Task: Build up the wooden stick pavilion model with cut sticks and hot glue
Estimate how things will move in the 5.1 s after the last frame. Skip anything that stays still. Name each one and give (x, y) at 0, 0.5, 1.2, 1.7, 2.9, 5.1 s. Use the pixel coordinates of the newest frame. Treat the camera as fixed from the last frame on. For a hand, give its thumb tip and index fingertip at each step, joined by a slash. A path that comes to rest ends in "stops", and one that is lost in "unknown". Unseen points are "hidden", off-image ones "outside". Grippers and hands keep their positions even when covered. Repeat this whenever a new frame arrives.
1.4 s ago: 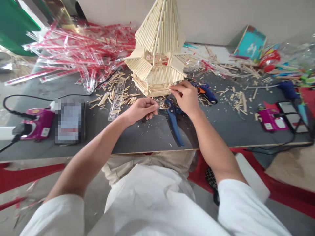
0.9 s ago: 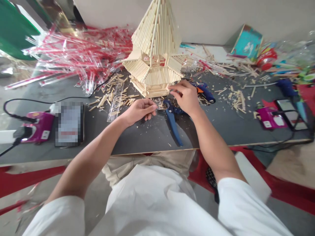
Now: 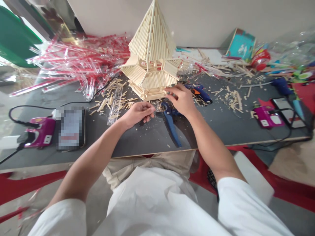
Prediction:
wooden stick pavilion model: (152, 58) (152, 58) (152, 59) (153, 60) (154, 33) (151, 38)
left hand: (157, 109)/(154, 112) (156, 109)/(154, 113) (135, 99)/(135, 97) (141, 99)/(138, 95) (142, 80)/(133, 61) (114, 55)/(110, 46)
right hand: (167, 96)/(164, 91) (166, 94)/(168, 95) (176, 90)/(172, 91) (169, 90)/(169, 96) (172, 78)/(170, 65) (199, 74)/(196, 69)

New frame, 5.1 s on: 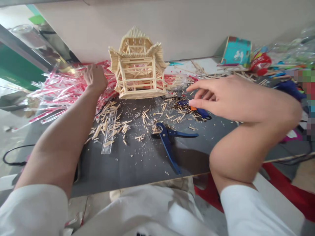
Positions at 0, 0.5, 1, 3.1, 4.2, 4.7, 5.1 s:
bundle of long wooden sticks: hidden hidden hidden (145, 114) (126, 145) (127, 136) (127, 138)
clear and red plastic stick wrappers: hidden hidden hidden (151, 101) (127, 147) (127, 136) (126, 138)
right hand: (187, 104)/(186, 94) (182, 115)/(177, 104) (183, 113)/(177, 101) (114, 114)/(139, 125) (99, 156)/(129, 148) (106, 146)/(131, 142) (117, 145)/(130, 146)

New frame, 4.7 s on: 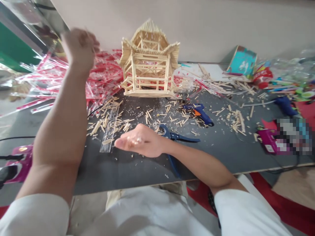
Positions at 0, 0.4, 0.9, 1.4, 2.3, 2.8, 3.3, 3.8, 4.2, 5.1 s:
bundle of long wooden sticks: (136, 140) (132, 139) (134, 141) (132, 136) (143, 128) (141, 153) (148, 150) (150, 138) (153, 131) (143, 105)
clear and red plastic stick wrappers: (137, 140) (131, 140) (134, 142) (131, 137) (141, 147) (140, 158) (138, 168) (143, 159) (141, 153) hidden
right hand: (116, 151)/(139, 146) (122, 147)/(135, 148) (122, 146)/(140, 145) (121, 140)/(132, 145) (124, 135)/(139, 136) (120, 164)/(132, 154) unknown

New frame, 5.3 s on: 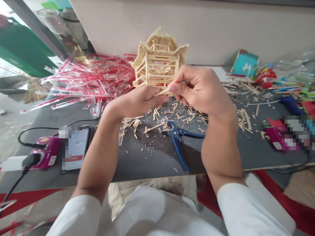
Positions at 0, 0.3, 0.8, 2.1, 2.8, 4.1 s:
bundle of long wooden sticks: (161, 93) (165, 94) (163, 91) (197, 93) (152, 142) (144, 142)
clear and red plastic stick wrappers: hidden hidden hidden (73, 80) hidden (97, 92)
left hand: (171, 100)/(162, 105) (164, 102)/(160, 106) (162, 101)/(155, 106) (129, 96)/(122, 97) (134, 95)/(129, 98) (151, 128)/(151, 130)
right hand: (166, 87)/(175, 93) (173, 87)/(179, 89) (168, 88)/(173, 91) (225, 84)/(233, 77) (161, 127)/(165, 124) (165, 120)/(158, 122)

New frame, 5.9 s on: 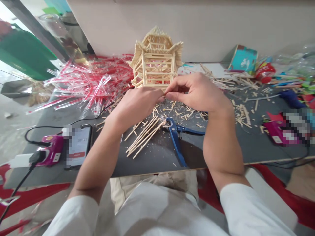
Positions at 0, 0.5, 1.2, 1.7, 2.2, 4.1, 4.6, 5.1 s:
single long wooden stick: (165, 96) (162, 89) (152, 46) (157, 48) (174, 43) (184, 73) (186, 69) (188, 65)
left hand: (159, 99)/(159, 101) (154, 90)/(153, 96) (135, 66)/(135, 60) (145, 76)/(144, 73) (145, 73)/(144, 79) (123, 90)/(120, 90) (134, 91)/(134, 89) (131, 87)/(128, 87)
right hand: (167, 97)/(167, 98) (169, 85)/(164, 86) (148, 64)/(152, 63) (152, 60)/(152, 60) (167, 54)/(166, 52) (174, 82)/(191, 84) (172, 79)/(180, 82) unknown

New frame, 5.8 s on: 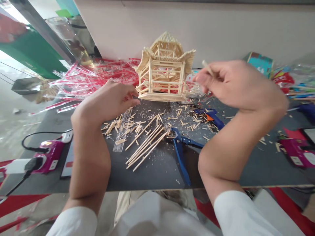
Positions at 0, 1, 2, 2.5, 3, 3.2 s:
single long wooden stick: (209, 69) (156, 65) stops
left hand: (138, 101)/(138, 99) (145, 86)/(149, 87) (151, 87)/(148, 87) stops
right hand: (195, 79)/(192, 85) (142, 67)/(150, 77) (145, 79)/(147, 81) (144, 83)/(146, 83) (143, 82)/(146, 81) (136, 79)/(146, 81)

